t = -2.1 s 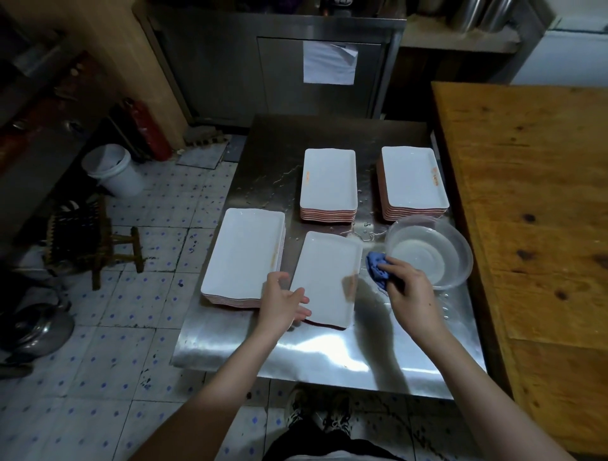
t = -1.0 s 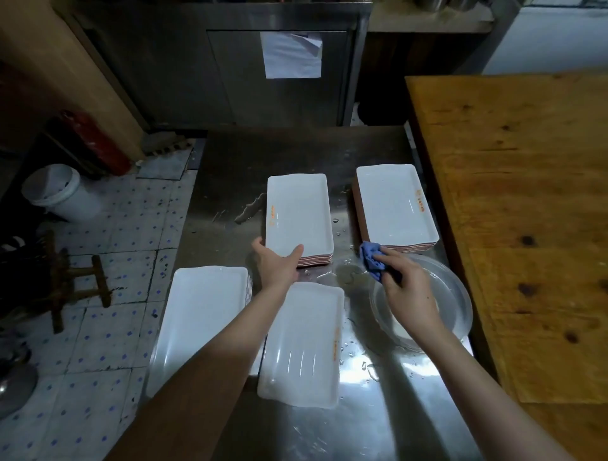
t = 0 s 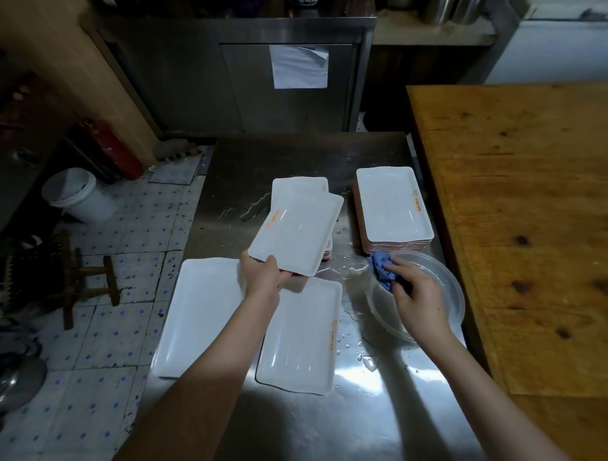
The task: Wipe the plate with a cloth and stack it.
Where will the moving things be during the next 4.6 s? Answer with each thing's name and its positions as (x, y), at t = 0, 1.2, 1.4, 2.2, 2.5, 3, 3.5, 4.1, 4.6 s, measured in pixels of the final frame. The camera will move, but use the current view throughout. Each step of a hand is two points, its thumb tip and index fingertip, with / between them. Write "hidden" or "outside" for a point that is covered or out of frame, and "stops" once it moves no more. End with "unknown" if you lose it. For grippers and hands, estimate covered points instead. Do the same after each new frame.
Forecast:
blue cloth: (382, 268) (330, 271) (333, 266) (315, 273) (372, 267) (297, 305) (362, 288) (368, 292) (354, 278)
white rectangular plate: (296, 229) (358, 312) (357, 310) (349, 305) (336, 305) (345, 295) (339, 296) (339, 297) (346, 309)
left hand: (274, 262)/(263, 246) (313, 278)/(315, 256) (306, 278)/(309, 253) (288, 277)/(294, 254) (279, 279)/(286, 254) (274, 279)/(282, 257) (275, 276)/(282, 255) (272, 275)/(278, 253) (282, 282)/(290, 260)
right hand: (396, 284)/(383, 266) (344, 296)/(333, 271) (346, 292)/(336, 268) (322, 298)/(312, 273) (379, 288)/(373, 262) (310, 331)/(300, 306) (364, 315)/(360, 286) (378, 320)/(369, 295) (363, 298)/(353, 271)

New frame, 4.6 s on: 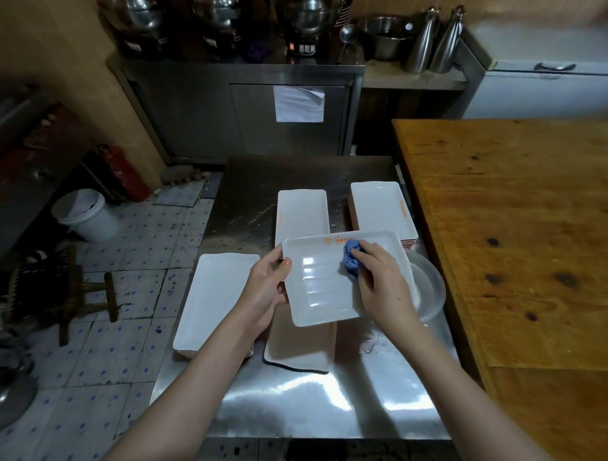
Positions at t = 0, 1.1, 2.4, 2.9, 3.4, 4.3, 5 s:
blue cloth: (351, 257) (308, 277) (355, 290) (356, 314) (370, 331) (400, 261) (398, 250)
white rectangular plate: (346, 278) (348, 285) (296, 305) (302, 318) stops
left hand: (293, 258)/(299, 239) (295, 268)/(299, 254) (276, 338)/(258, 312) (277, 369)/(269, 339) (275, 336)/(266, 313) (282, 259)/(283, 253) (285, 237)/(276, 234)
right hand: (359, 272)/(350, 251) (319, 295)/(309, 276) (370, 303)/(357, 287) (369, 328)/(357, 309) (375, 311)/(368, 325) (374, 252)/(392, 272) (389, 239)/(394, 260)

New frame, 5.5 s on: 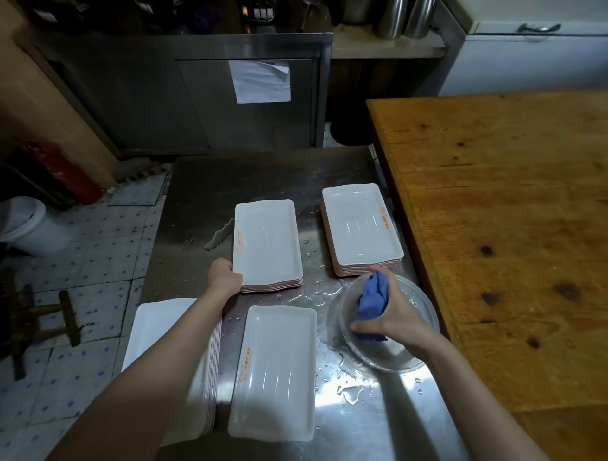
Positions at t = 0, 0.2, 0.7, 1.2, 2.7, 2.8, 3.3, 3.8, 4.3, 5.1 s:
blue cloth: (372, 303) (372, 299) (375, 307) (383, 283) (392, 314) (390, 313) (386, 310) (390, 314) (367, 324) (281, 311)
white rectangular plate: (268, 241) (263, 242) (256, 242) (270, 248) (268, 287) (266, 283) (266, 281) (263, 288) (302, 330) (311, 338)
left hand: (234, 279)/(235, 279) (227, 274)/(230, 273) (217, 265)/(219, 258) (225, 272)/(231, 268) (204, 287)/(225, 287) (205, 285)/(224, 285) (226, 299)/(228, 282) (205, 293)/(207, 280) (243, 300)/(253, 287) (236, 305)/(253, 293)
right hand: (349, 329)/(363, 273) (353, 314)/(364, 260) (345, 299)/(365, 306) (357, 283)/(364, 287) (371, 300)/(373, 321) (370, 299)/(371, 320) (366, 297)/(368, 321) (362, 300)/(373, 324) (364, 304)/(373, 291) (295, 337)/(284, 311)

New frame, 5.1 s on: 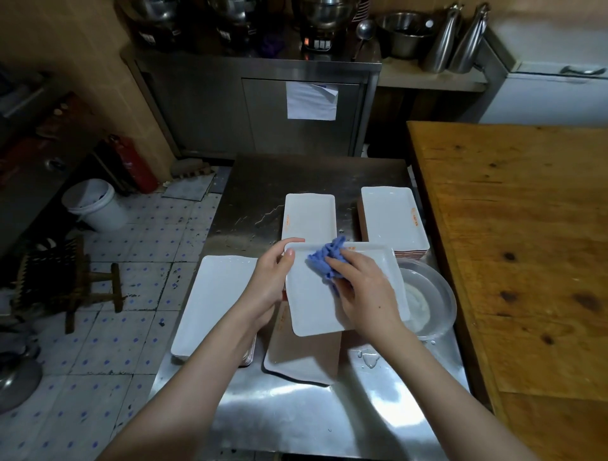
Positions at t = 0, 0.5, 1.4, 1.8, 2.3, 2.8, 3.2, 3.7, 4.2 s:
blue cloth: (326, 259) (322, 255) (299, 269) (366, 256) (294, 295) (356, 287) (305, 315) (361, 299) (365, 320)
white rectangular plate: (346, 287) (345, 284) (350, 280) (333, 280) (342, 277) (333, 287) (334, 292) (309, 314) (307, 315)
left hand: (293, 247)/(307, 240) (293, 246)/(307, 238) (286, 246)/(302, 239) (277, 246)/(290, 240) (277, 251)/(291, 244) (278, 255)/(290, 251) (275, 276)/(288, 271) (256, 307)/(264, 299) (266, 345)/(266, 331)
right hand: (334, 282)/(328, 260) (321, 274)/(319, 249) (303, 293)/(298, 279) (373, 278)/(367, 262) (302, 321)/(296, 309) (360, 313)/(354, 298) (312, 337)/(307, 329) (366, 314)/(360, 304) (366, 338)/(362, 329)

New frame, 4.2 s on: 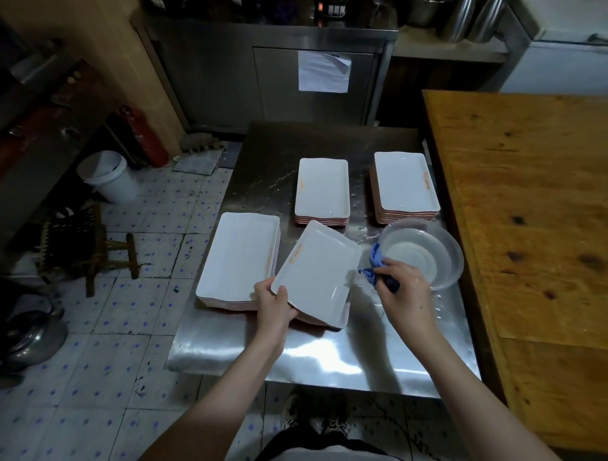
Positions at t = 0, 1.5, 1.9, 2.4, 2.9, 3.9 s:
blue cloth: (376, 266) (375, 222) (380, 211) (379, 211) (398, 213) (355, 233)
white rectangular plate: (318, 272) (312, 311) stops
white rectangular plate: (322, 187) (322, 187) (323, 186) (311, 188) (330, 196) (357, 248)
left hand: (283, 290)/(282, 279) (298, 213)/(299, 206) (302, 205)/(299, 200) (278, 201)/(284, 190) (293, 202)/(304, 189) (326, 204)/(330, 208)
right hand: (377, 282)/(373, 274) (377, 230)/(374, 223) (380, 219)/(375, 212) (380, 219)/(375, 212) (400, 220)/(394, 213) (353, 241)/(359, 226)

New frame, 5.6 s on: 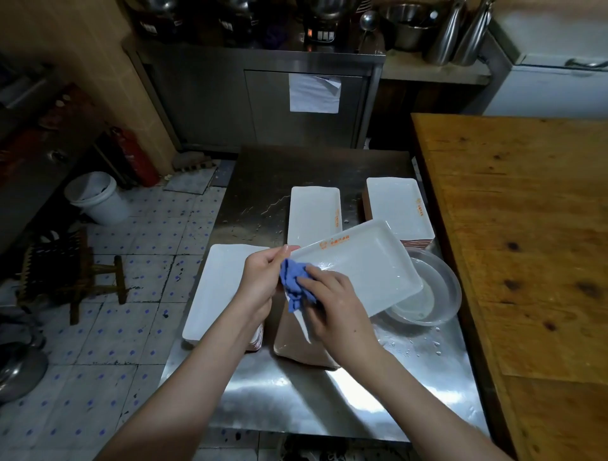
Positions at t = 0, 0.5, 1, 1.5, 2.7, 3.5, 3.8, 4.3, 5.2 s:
blue cloth: (296, 281) (363, 256) (322, 299) (326, 301) (378, 305) (367, 277) (368, 256) (367, 251) (385, 245)
white rectangular plate: (353, 275) (340, 288) (349, 278) (339, 283) (314, 307) stops
left hand: (287, 247)/(299, 251) (283, 249)/(302, 254) (285, 251)/(299, 254) (282, 260)/(294, 261) (268, 317)/(279, 306) (286, 288)/(292, 271) (293, 253)/(301, 246) (287, 242)/(290, 238) (291, 226)/(296, 217)
right hand: (307, 305)/(300, 281) (370, 275)/(370, 252) (334, 325)/(330, 300) (336, 320)/(331, 301) (382, 320)/(379, 299) (372, 290)/(368, 274) (372, 267)/(369, 252) (369, 261)/(367, 247) (385, 253)/(385, 240)

